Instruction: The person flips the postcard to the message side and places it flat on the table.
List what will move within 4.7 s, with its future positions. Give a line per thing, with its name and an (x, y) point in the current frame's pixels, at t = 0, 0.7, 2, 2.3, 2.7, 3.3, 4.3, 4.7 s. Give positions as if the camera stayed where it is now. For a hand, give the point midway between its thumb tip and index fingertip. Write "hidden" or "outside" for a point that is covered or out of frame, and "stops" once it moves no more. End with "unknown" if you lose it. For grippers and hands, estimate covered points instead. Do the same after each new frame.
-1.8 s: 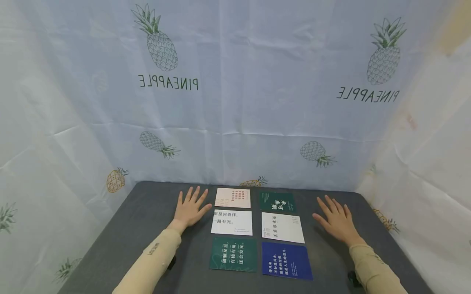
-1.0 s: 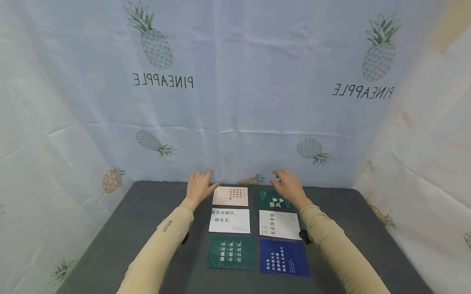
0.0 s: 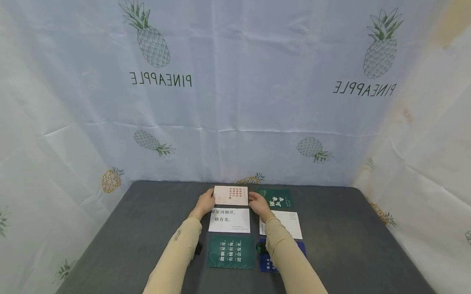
left hand: (212, 194) (213, 194) (212, 192) (212, 193) (213, 191) (213, 184) (216, 199) (216, 202)
right hand: (249, 199) (250, 201) (253, 197) (251, 198) (251, 197) (251, 190) (248, 199) (247, 204)

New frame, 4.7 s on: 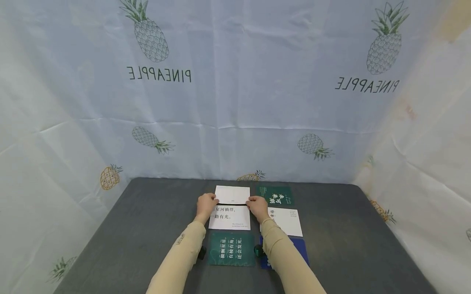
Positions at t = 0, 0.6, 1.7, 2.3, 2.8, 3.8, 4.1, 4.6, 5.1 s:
left hand: (216, 200) (216, 202) (251, 189) (259, 197) (261, 198) (262, 188) (261, 193) (262, 201) (261, 207)
right hand: (247, 202) (248, 203) (285, 190) (294, 197) (298, 199) (295, 190) (294, 195) (295, 202) (296, 205)

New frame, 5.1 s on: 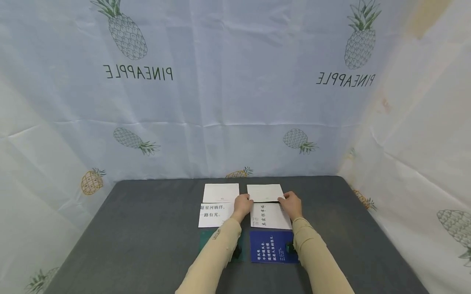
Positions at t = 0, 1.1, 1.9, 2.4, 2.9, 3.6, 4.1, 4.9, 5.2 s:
left hand: (250, 203) (250, 193) (227, 202) (209, 214) (204, 214) (198, 211) (200, 206) (200, 213) (202, 216)
right hand: (283, 200) (277, 189) (247, 198) (235, 216) (237, 216) (239, 212) (242, 203) (240, 213) (239, 216)

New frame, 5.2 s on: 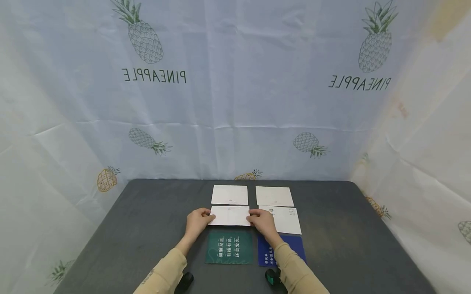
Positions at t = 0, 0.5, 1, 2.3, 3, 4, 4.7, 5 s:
white postcard with one line of calligraphy: (282, 220) (282, 220) (282, 220) (282, 220) (279, 219) (278, 213) (279, 206) (277, 207)
left hand: (211, 217) (211, 218) (212, 221) (253, 207) (263, 219) (261, 210) (260, 203) (259, 204)
right hand: (248, 218) (246, 219) (246, 219) (277, 203) (299, 217) (304, 211) (304, 206) (302, 207)

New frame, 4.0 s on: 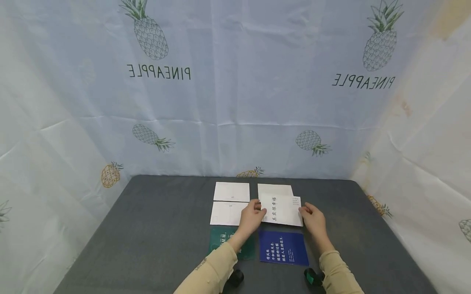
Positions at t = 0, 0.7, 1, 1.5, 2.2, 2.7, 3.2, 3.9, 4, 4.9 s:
left hand: (263, 207) (262, 200) (261, 201) (263, 214) (262, 225) (264, 228) (263, 222) (240, 208) (234, 209) (210, 234)
right hand: (306, 208) (306, 203) (304, 204) (299, 215) (300, 220) (301, 222) (301, 217) (277, 209) (273, 211) (253, 235)

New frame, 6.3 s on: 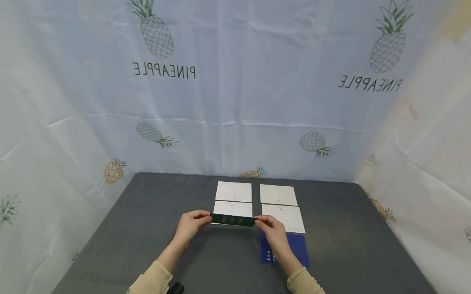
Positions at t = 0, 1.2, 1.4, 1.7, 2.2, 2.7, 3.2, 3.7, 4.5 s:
teal green postcard with white text: (233, 220) (229, 236) (229, 240) stops
left hand: (210, 220) (209, 239) (209, 241) (209, 244) (208, 243) (208, 242) (226, 232) (261, 239) (267, 250)
right hand: (255, 222) (248, 244) (249, 246) (249, 247) (248, 248) (248, 248) (254, 236) (290, 238) (308, 250)

